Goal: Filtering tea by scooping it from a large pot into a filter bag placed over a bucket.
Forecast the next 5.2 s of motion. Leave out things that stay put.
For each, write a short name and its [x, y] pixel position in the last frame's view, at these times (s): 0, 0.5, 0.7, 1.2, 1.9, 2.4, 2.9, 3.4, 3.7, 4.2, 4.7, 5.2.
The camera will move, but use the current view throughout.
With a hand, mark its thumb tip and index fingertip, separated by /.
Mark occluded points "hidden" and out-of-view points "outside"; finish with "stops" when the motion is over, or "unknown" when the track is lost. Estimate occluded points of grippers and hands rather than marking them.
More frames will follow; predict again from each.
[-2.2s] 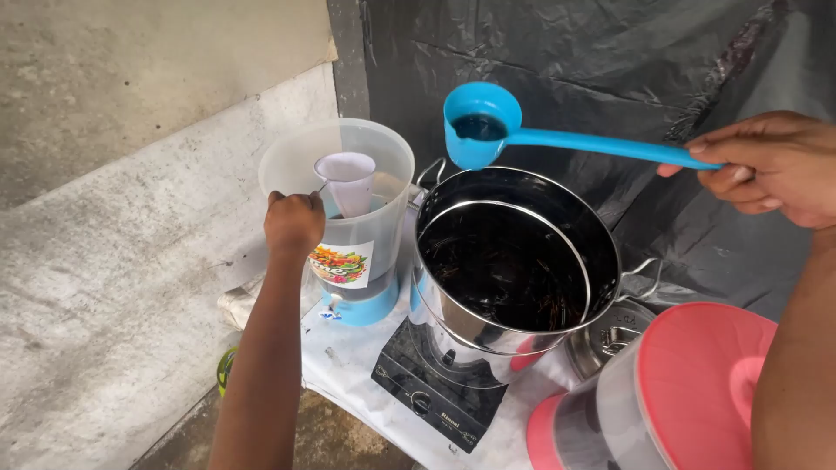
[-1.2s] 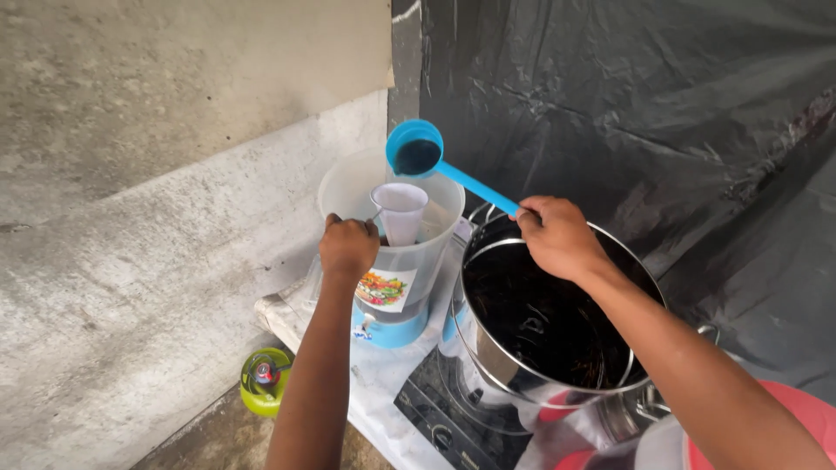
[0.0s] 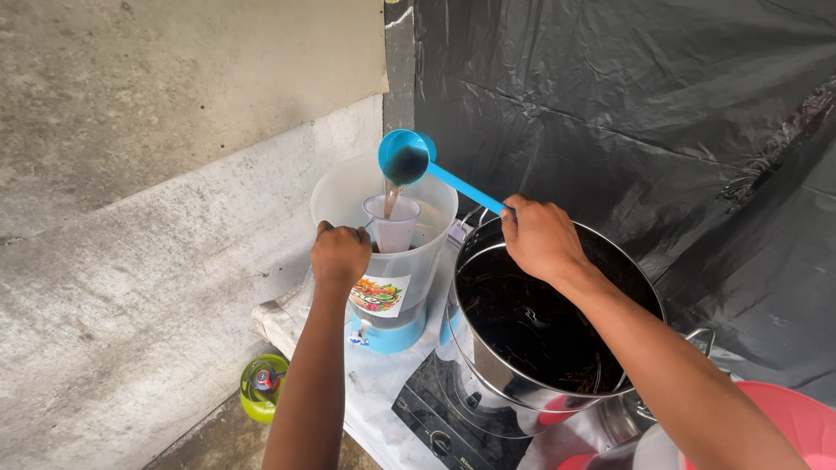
blue plastic ladle: [434, 171] [436, 167] [435, 166] [433, 162] [454, 145] [572, 232] [583, 324] [574, 313] [571, 316] [579, 321] [578, 315] [584, 292]
right hand: [505, 214]/[508, 206] [507, 220]/[509, 209] [506, 221]/[510, 211] [506, 221]/[512, 213] [572, 183]/[565, 184] [786, 251]/[767, 267] [652, 330]/[658, 332] [612, 330]/[623, 350] [612, 325]/[612, 342] [636, 318]/[636, 333] [662, 309]/[694, 327] [695, 285]/[730, 318]

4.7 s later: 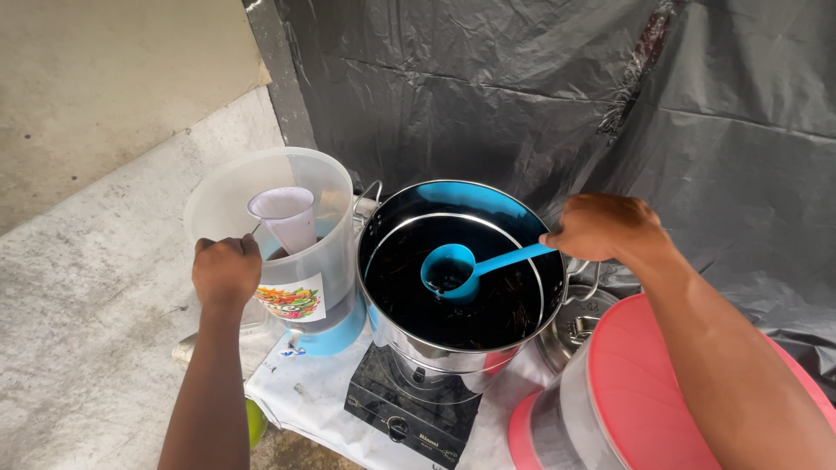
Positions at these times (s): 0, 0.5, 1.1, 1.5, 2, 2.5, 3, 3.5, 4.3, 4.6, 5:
blue plastic ladle: [479, 268] [479, 244] [479, 203] [484, 179] [452, 145] [345, 125] [316, 169] [313, 175] [307, 170] [308, 160] [309, 162]
right hand: [547, 244]/[579, 253] [569, 214]/[603, 237] [602, 181]/[609, 207] [616, 169]/[627, 174] [585, 141]/[597, 135] [446, 118]/[462, 112] [387, 171]/[400, 157] [383, 186]/[393, 171] [383, 183]/[391, 168] stops

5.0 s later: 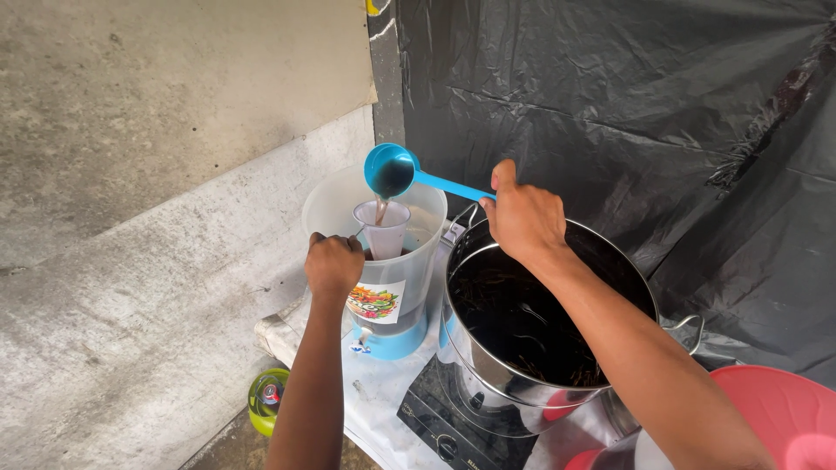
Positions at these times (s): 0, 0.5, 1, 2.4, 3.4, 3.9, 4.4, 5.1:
blue plastic ladle: [422, 178] [421, 178] [419, 180] [409, 176] [493, 182] [563, 294] [558, 307] [562, 311]
right hand: [488, 203]/[498, 188] [487, 205]/[496, 189] [489, 205]/[493, 186] [488, 205]/[492, 196] [636, 183]/[636, 182] [657, 248]/[647, 267] [574, 262]/[569, 260] [567, 274]/[563, 267]

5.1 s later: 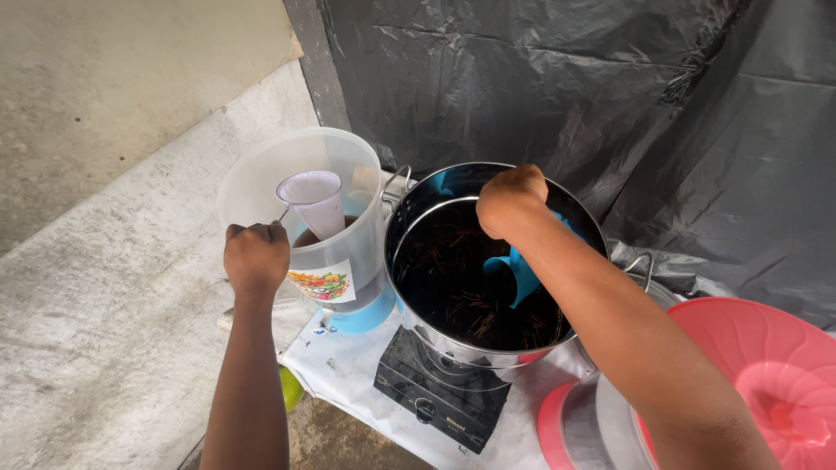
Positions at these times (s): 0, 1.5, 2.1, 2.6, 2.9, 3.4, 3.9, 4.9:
blue plastic ladle: [517, 262] [484, 222] [485, 203] [459, 155] [403, 138] [373, 129] [351, 136] [337, 150]
right hand: [518, 224]/[514, 216] [581, 169]/[598, 182] [621, 144]/[651, 175] [625, 115]/[639, 138] [551, 111]/[569, 131] [462, 123]/[483, 123] [433, 136]/[453, 132] [418, 154]/[430, 151]

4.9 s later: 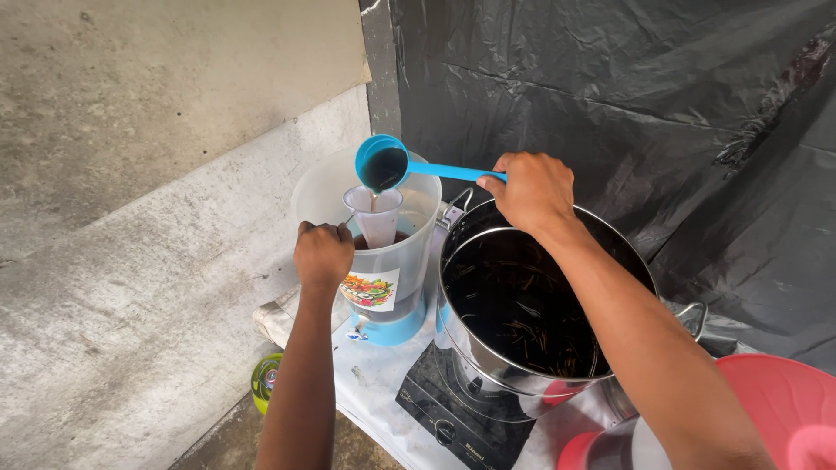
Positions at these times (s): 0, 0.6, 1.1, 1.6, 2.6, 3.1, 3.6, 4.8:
blue plastic ladle: [413, 167] [412, 168] [410, 168] [409, 166] [401, 155] [405, 140] [484, 137] [545, 308]
right hand: [487, 180]/[496, 178] [482, 181]/[496, 182] [481, 185]/[496, 183] [482, 185]/[496, 182] [485, 180]/[501, 175] [500, 170]/[517, 160] [611, 156]/[647, 142] [605, 282]/[610, 274]

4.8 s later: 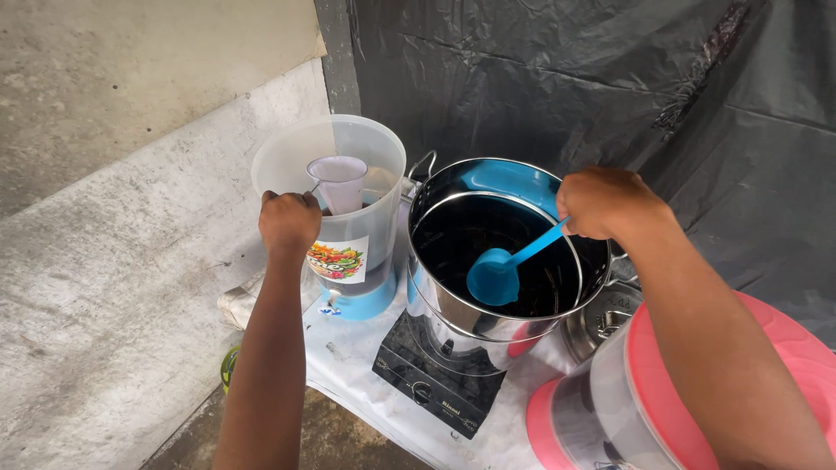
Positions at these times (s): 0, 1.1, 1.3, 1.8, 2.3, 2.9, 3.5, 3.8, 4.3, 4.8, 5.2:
blue plastic ladle: [513, 260] [492, 239] [493, 231] [517, 230] [545, 254] [537, 278] [507, 262] [493, 244] [499, 235] [505, 248] [519, 259]
left hand: [310, 199]/[305, 211] [305, 196]/[295, 213] [298, 190]/[288, 218] [295, 194]/[294, 219] [296, 197]/[294, 223] [303, 200]/[292, 211] stops
right hand: [566, 230]/[570, 223] [494, 217]/[507, 200] [478, 191]/[488, 180] [501, 201]/[508, 199] [519, 241]/[530, 238] [503, 242]/[508, 248] [499, 218]/[504, 228] [500, 206]/[496, 214] [509, 209]/[502, 208] [496, 230]/[495, 232] [516, 237]/[510, 238]

